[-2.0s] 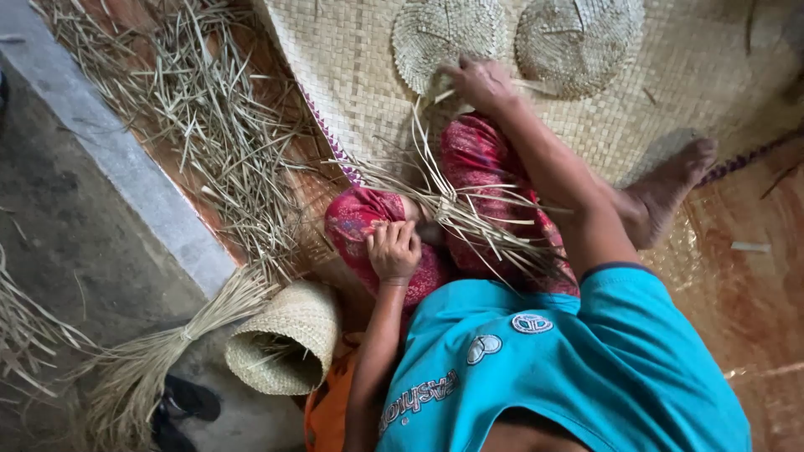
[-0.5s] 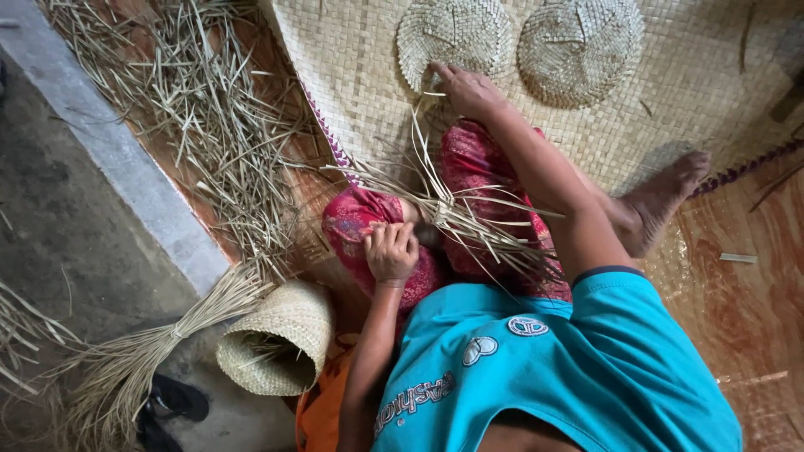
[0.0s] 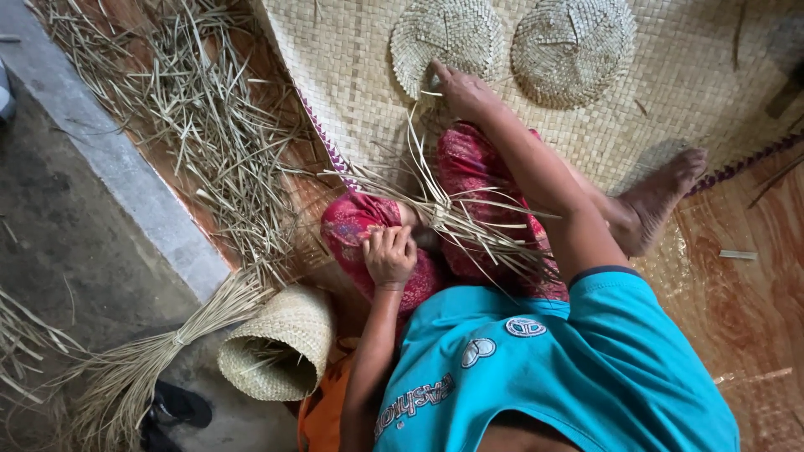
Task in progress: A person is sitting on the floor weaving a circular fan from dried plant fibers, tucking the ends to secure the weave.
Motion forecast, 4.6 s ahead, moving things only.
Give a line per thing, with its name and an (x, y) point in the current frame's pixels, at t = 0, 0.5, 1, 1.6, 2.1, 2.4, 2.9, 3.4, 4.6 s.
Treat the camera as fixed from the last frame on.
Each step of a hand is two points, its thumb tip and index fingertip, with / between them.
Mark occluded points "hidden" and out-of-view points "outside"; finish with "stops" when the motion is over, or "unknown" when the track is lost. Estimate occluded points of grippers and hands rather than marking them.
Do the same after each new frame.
small round woven fiber disc: (446, 48) (438, 58) (437, 59) (439, 66) stops
single dried fiber strand: (456, 95) (456, 103) (458, 99) (448, 108) (445, 111) (445, 112) (441, 111) (442, 112) (449, 108)
right hand: (449, 89)/(430, 56) (441, 116)/(426, 75) (447, 88)/(431, 64) (437, 105)/(409, 80) (434, 90)/(408, 72) (437, 99)/(407, 78) (424, 91)/(406, 71) (428, 95)/(411, 68) (434, 92)/(424, 64)

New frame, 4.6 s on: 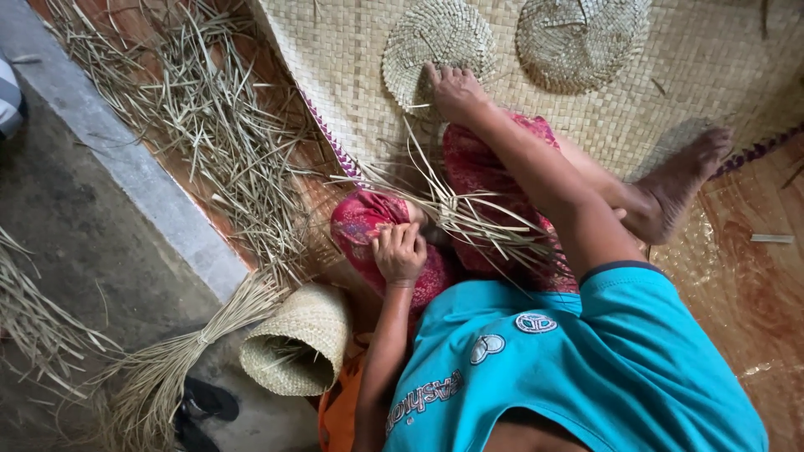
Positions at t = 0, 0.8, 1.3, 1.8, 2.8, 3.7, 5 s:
single dried fiber strand: (455, 100) (463, 92) (463, 88) (461, 85) (518, 125) (605, 132) (578, 114)
left hand: (414, 231)/(414, 221) (415, 230)/(415, 220) (416, 229)/(415, 219) (418, 230)/(416, 220) (398, 236)/(401, 231) (294, 214)/(315, 214) (354, 201)/(354, 212)
right hand: (439, 85)/(427, 57) (449, 89)/(441, 66) (443, 71)/(432, 46) (434, 72)/(425, 35) (502, 111)/(505, 102) (564, 110)/(568, 82) (560, 68)/(569, 78)

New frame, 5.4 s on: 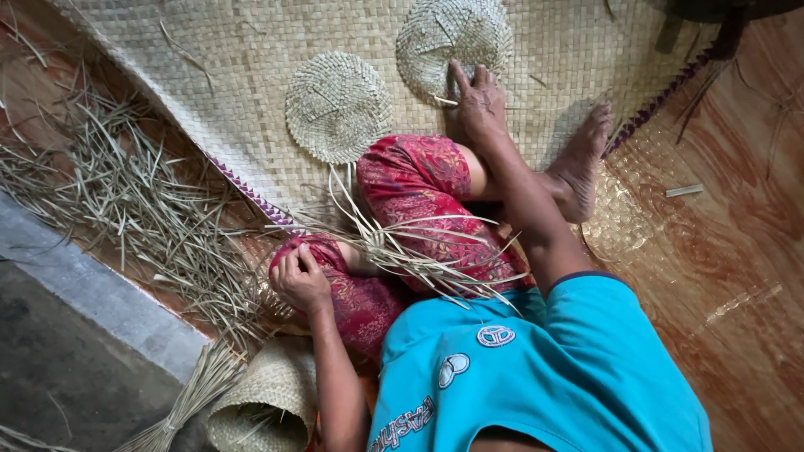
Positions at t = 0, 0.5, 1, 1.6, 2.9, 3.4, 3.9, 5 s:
larger round woven fiber disc: (454, 48) (454, 48) (454, 48) (454, 48) (454, 48) (441, 55) (430, 69) (451, 55)
single dried fiber strand: (480, 108) (478, 105) (482, 98) (475, 96) (462, 97) (475, 95) (494, 114) (499, 100)
right hand: (449, 106)/(450, 64) (449, 64)/(466, 79) (449, 64)/(464, 53) (459, 87)/(440, 48) (459, 86)/(421, 52) (448, 57)/(453, 64) (450, 79)/(481, 62) (482, 67)/(497, 55)

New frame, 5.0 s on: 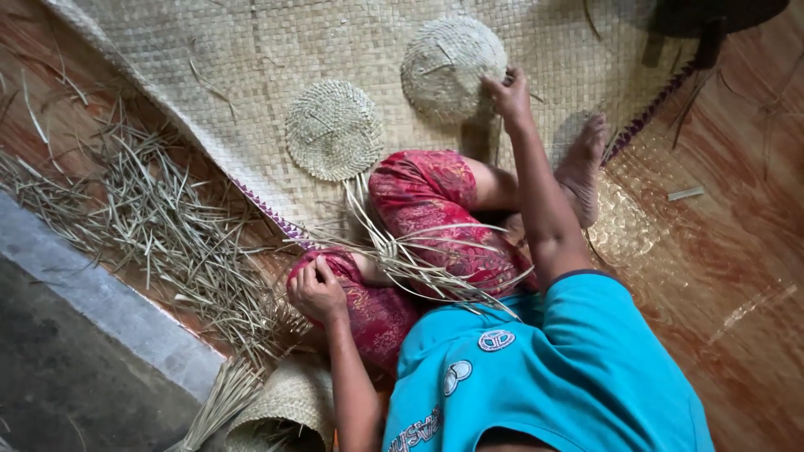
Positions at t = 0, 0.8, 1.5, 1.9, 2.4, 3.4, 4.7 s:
single dried fiber strand: (502, 110) (507, 91) (463, 121) (406, 139) (499, 134) (512, 73) (509, 78)
right hand: (484, 79)/(498, 67) (496, 78)/(506, 76) (433, 118)/(433, 119) (377, 128)/(381, 104) (474, 100)/(461, 113) (500, 68)/(497, 62) (487, 65)/(499, 63)

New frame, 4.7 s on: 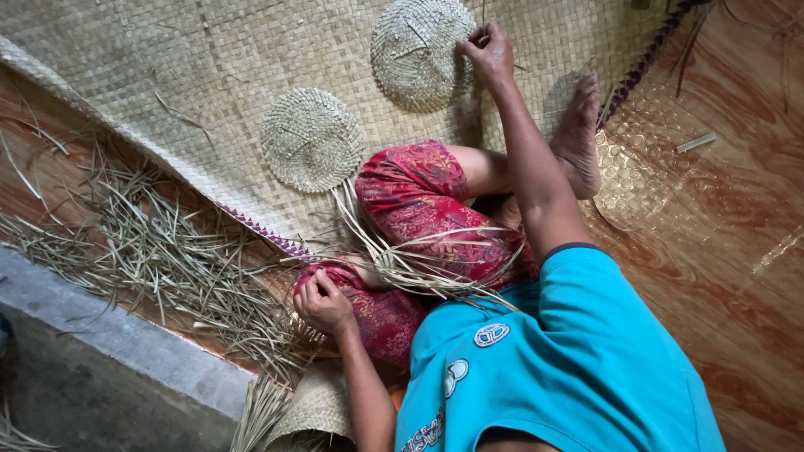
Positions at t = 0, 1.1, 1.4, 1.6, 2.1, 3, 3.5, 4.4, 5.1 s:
single dried fiber strand: (484, 53) (481, 47) (481, 48) (481, 47) (513, 92) (497, 93) (492, 87) (457, 101) (459, 96)
right hand: (458, 44)/(470, 40) (440, 44)/(475, 29) (435, 42)/(478, 26) (435, 38)/(484, 15) (475, 68)/(458, 52) (464, 86)/(434, 67) (456, 80)/(431, 56) (439, 99)/(415, 86) (436, 108)/(416, 68)

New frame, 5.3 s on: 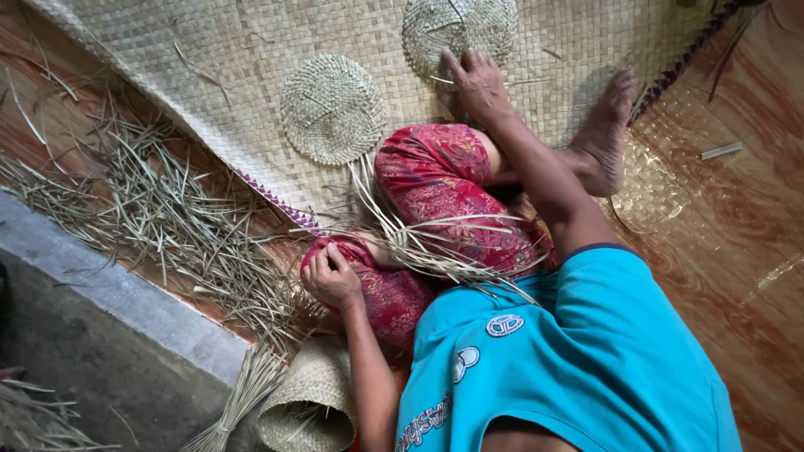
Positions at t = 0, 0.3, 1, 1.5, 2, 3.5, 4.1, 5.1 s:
single dried fiber strand: (492, 83) (501, 83) (504, 87) (495, 97) (529, 117) (418, 90) stops
left hand: (329, 244)/(331, 248) (328, 244)/(332, 250) (328, 244)/(330, 248) (329, 241)/(335, 246) (327, 238)/(329, 241) (340, 225)/(340, 225) stops
right hand: (450, 91)/(442, 47) (454, 86)/(449, 37) (451, 83)/(455, 34) (477, 89)/(459, 71) (477, 102)/(474, 94) (372, 92)/(389, 61) (377, 87)/(392, 59) (374, 87)/(382, 58)

